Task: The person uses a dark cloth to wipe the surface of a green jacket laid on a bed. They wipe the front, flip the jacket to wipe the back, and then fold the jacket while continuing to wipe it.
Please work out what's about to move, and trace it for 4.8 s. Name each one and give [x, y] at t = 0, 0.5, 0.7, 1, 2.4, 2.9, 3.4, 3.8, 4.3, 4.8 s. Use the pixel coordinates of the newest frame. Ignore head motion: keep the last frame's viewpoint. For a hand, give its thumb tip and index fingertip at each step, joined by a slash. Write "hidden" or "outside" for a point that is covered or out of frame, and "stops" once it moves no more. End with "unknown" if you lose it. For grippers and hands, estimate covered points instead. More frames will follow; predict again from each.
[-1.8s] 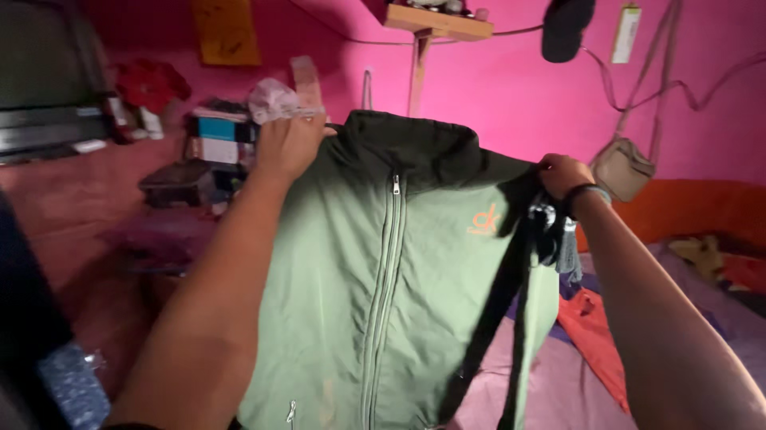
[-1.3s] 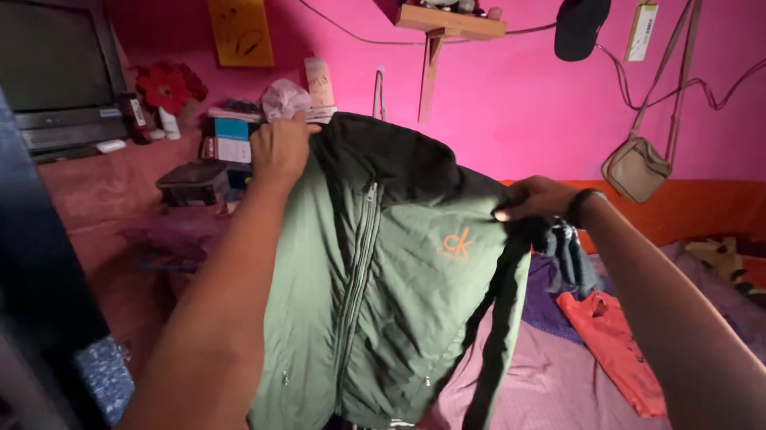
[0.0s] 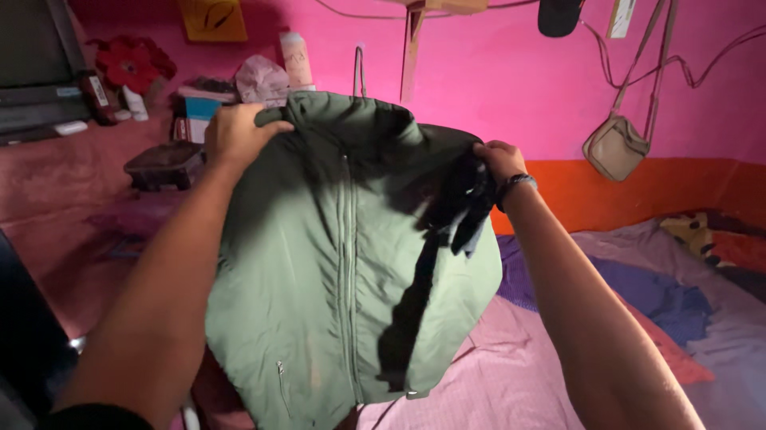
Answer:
green zip jacket: [347, 257] [361, 250] [371, 262] [362, 275] [440, 296] [441, 362] [451, 373] [469, 425] [462, 413] [462, 413]
dark patterned glove used as a cloth: [472, 205] [504, 200] [510, 199] [542, 214] [571, 356] outside outside outside outside [453, 384]
left hand: [291, 127]/[263, 118] [285, 156]/[275, 133] [284, 174]/[274, 131] [289, 169]/[288, 142] [348, 337]/[367, 321] outside/[379, 424] outside outside outside/[409, 427] [448, 405]/[440, 381]
right hand: [471, 149]/[475, 152] [486, 129]/[507, 126] [487, 133]/[503, 126] [494, 157]/[500, 154] [547, 334]/[543, 326] [554, 421]/[544, 416] outside/[572, 427] outside/[571, 424] outside [457, 409]/[449, 381]

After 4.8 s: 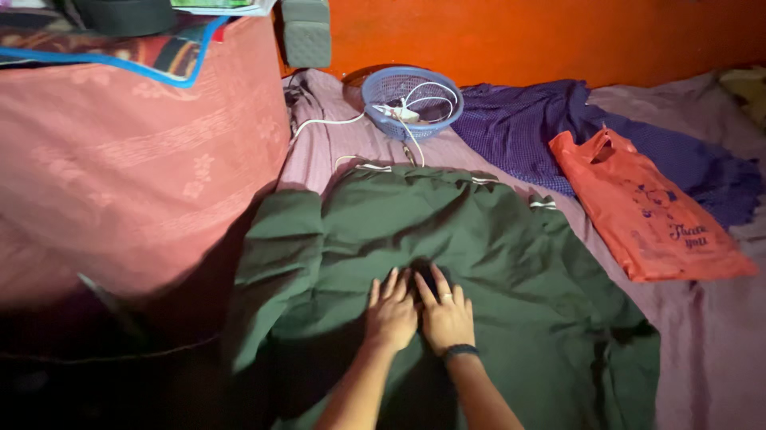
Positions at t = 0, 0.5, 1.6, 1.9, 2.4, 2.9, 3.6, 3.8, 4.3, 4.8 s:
dark patterned glove used as a cloth: [429, 277] [451, 209] [466, 294] [490, 384] [423, 421] [394, 384] [423, 428] [452, 401] [420, 374] [404, 397]
left hand: [421, 301]/[414, 272] [416, 243]/[409, 217] [422, 329]/[411, 296] [363, 386]/[346, 350] [338, 370]/[335, 363] [449, 412]/[460, 381] [431, 381]/[431, 381] [386, 387]/[376, 370] [356, 407]/[346, 369] [370, 405]/[348, 367]
right hand: [431, 308]/[423, 275] [441, 239]/[436, 214] [466, 331]/[462, 305] [501, 419]/[505, 384] [506, 400]/[522, 378] [479, 403]/[491, 371] outside/[413, 390] outside/[431, 390] [397, 413]/[402, 371] outside/[393, 404]

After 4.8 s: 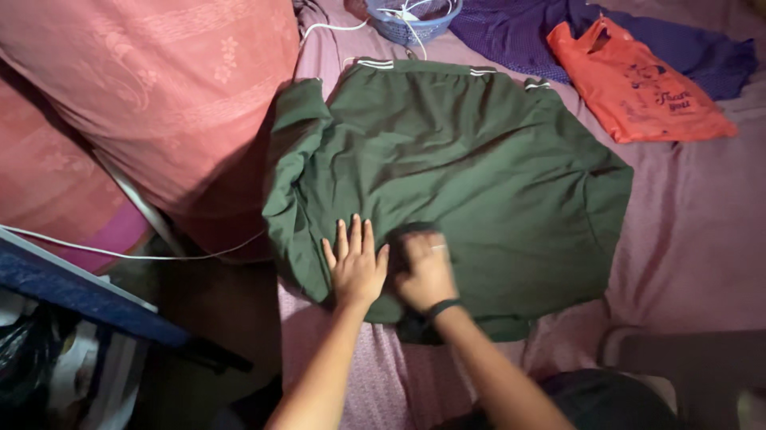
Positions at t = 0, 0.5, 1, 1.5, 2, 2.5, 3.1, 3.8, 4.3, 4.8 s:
green zip jacket: [443, 191] [443, 191] [443, 191] [443, 191] [443, 194] [442, 204] [434, 206] stops
dark patterned glove used as a cloth: [413, 241] [505, 236] [530, 238] [494, 231] [525, 274] [530, 282] [532, 233] [509, 160] [500, 132] [491, 108]
left hand: [386, 244]/[366, 217] [385, 246]/[368, 219] [383, 247]/[368, 220] [395, 264]/[382, 225] [343, 294]/[351, 281] [341, 304]/[349, 297] [342, 222]/[306, 203] [377, 155]/[369, 152] [377, 129]/[361, 112] [395, 104]/[387, 79]
right hand: [406, 268]/[404, 236] [491, 252]/[492, 225] [515, 247]/[515, 226] [497, 248]/[483, 227] [549, 298]/[528, 259] [547, 294]/[532, 271] [534, 241]/[536, 226] [502, 170]/[508, 159] [497, 136]/[499, 119] [502, 122]/[498, 102]

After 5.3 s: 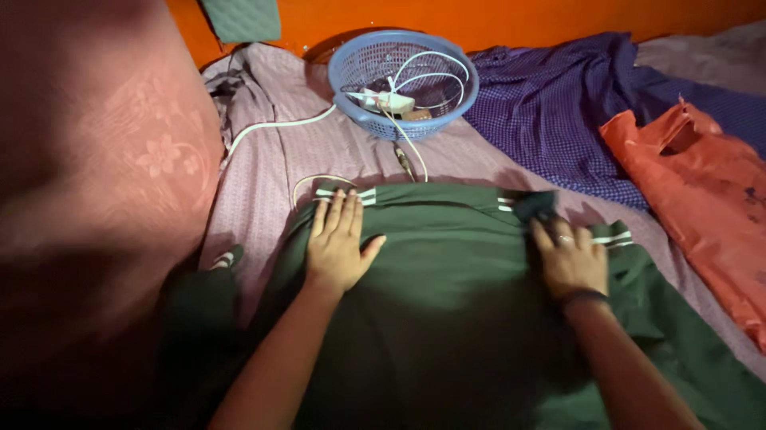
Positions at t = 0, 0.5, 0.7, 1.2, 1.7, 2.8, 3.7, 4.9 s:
green zip jacket: [437, 340] [437, 340] [437, 340] [437, 340] [437, 340] [494, 422] outside outside
dark patterned glove used as a cloth: [536, 210] [549, 309] [562, 364] outside outside outside outside outside
left hand: [380, 236]/[354, 195] [327, 330]/[309, 289] [319, 420]/[297, 372] outside outside outside outside outside
right hand: [542, 245]/[530, 214] [542, 337]/[536, 325] [543, 409]/[537, 379] outside outside outside/[455, 426] outside outside

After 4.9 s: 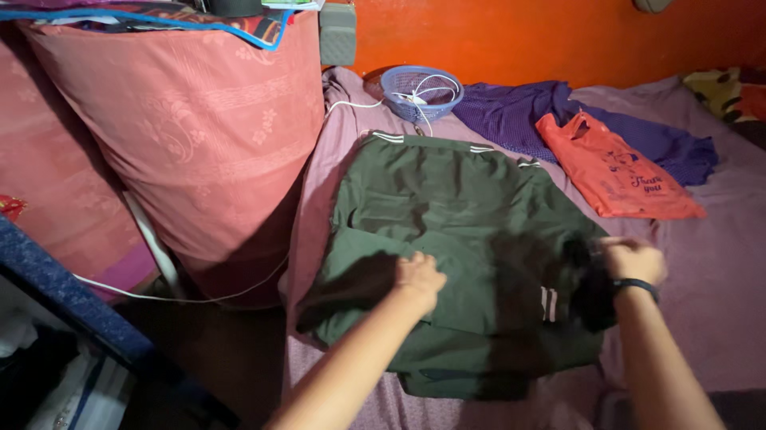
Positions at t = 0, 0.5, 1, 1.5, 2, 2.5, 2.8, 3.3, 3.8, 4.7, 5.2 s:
green zip jacket: [455, 260] [452, 253] [452, 253] [452, 253] [452, 253] [452, 253] [452, 253] [453, 252] [432, 257] [437, 257] [447, 258]
dark patterned glove used as a cloth: [591, 287] [435, 257] [488, 283] [394, 278] [547, 272] [400, 213] stops
left hand: [428, 292]/[439, 279] [386, 290]/[386, 278] [365, 275]/[356, 247] [404, 287]/[398, 254] [416, 258]/[402, 244] [402, 235]/[381, 203] [418, 263]/[400, 234] [415, 261]/[398, 232] [392, 198]/[396, 215] [423, 297]/[436, 253] [353, 238]/[354, 260]
right hand: [608, 244]/[613, 242] [425, 269]/[440, 237] [500, 291]/[490, 262] [421, 288]/[412, 255] [545, 267]/[565, 261] [622, 283]/[629, 298] [625, 265]/[602, 272] [608, 238]/[607, 242] [486, 276]/[488, 254] [449, 283]/[435, 266] [584, 309]/[568, 300]

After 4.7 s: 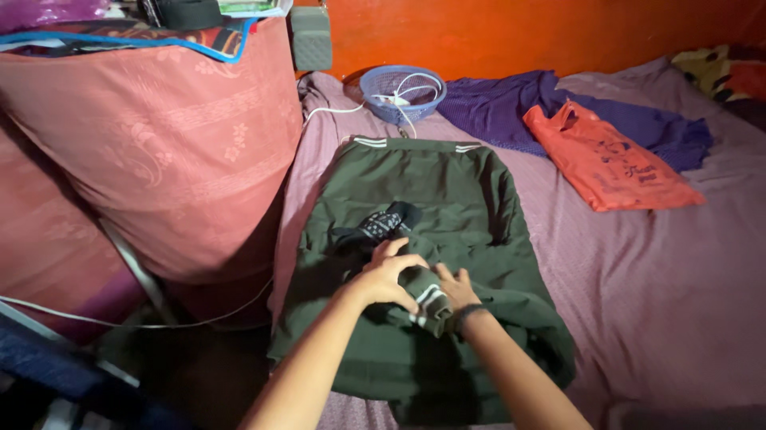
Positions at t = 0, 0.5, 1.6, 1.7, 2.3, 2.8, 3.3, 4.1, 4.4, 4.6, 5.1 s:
dark patterned glove used as a cloth: [378, 226] [378, 226] [378, 226] [380, 230] [421, 241] [483, 285] [444, 276] [517, 272] [382, 294] [464, 279] [398, 286]
left hand: [408, 312]/[420, 264] [335, 252]/[339, 273] [348, 269]/[345, 258] [357, 249]/[336, 234] [406, 244]/[410, 224] [377, 307]/[367, 269] [391, 310]/[384, 275] [376, 306]/[369, 277] stops
right hand: [437, 293]/[421, 276] [581, 309]/[564, 299] [585, 302]/[613, 286] [575, 281]/[603, 261] [418, 263]/[422, 211] [508, 310]/[503, 261] [456, 310]/[452, 291] [530, 297]/[522, 272] [396, 331]/[381, 315] [475, 308]/[468, 304] [413, 330]/[398, 304]

